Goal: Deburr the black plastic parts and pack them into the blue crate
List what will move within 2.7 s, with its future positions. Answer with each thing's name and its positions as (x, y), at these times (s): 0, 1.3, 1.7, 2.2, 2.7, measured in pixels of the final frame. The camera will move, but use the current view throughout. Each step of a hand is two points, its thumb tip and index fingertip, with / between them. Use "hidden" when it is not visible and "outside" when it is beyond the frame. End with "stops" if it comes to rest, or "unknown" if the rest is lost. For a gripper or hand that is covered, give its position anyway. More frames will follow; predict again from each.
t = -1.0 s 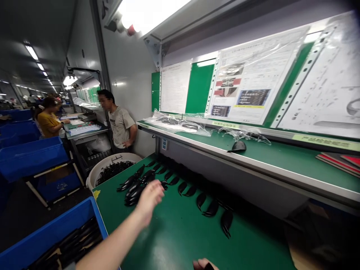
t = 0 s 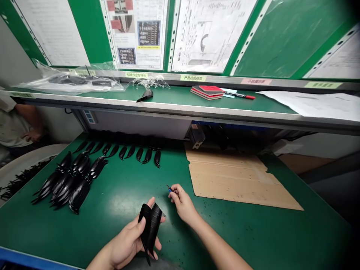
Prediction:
blue utility knife: (172, 191) (188, 205) (188, 211) (189, 215) (191, 212)
pair of curved black plastic parts: (150, 227) (153, 243) (153, 243) (143, 233) (144, 238)
left hand: (145, 215)/(152, 200) (160, 232)/(169, 236) (158, 233)/(162, 249) (146, 224)/(151, 218) (145, 231)/(151, 222)
right hand: (172, 191)/(168, 191) (158, 233)/(168, 224) (161, 244)/(170, 237) (160, 241)/(163, 220) (155, 231)/(164, 222)

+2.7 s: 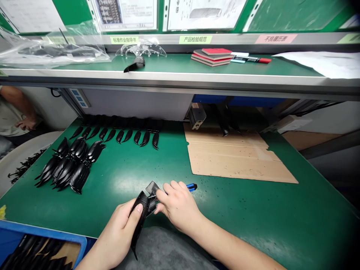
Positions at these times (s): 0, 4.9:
blue utility knife: (187, 188) outside
right hand: (152, 206)/(161, 198) outside

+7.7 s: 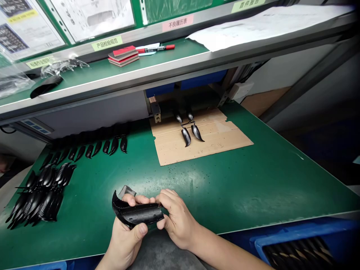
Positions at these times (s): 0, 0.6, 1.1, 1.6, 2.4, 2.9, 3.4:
blue utility knife: (176, 207) (165, 223) (167, 212) (172, 212) (165, 203) (178, 196) (180, 198)
pair of curved black plastic parts: (138, 214) (132, 206) (134, 201) (139, 201) (138, 201) (130, 195) (129, 194)
left hand: (142, 221)/(133, 204) (139, 212)/(128, 198) (137, 204)/(129, 193) (143, 206)/(134, 193) (139, 202)/(139, 194) (135, 195)/(130, 186) (137, 194)/(130, 189)
right hand: (162, 228)/(157, 212) (155, 246)/(155, 225) (150, 217)/(155, 217) (157, 211)/(159, 209) (153, 207)/(155, 204) (143, 224)/(148, 203) (143, 213)/(153, 209)

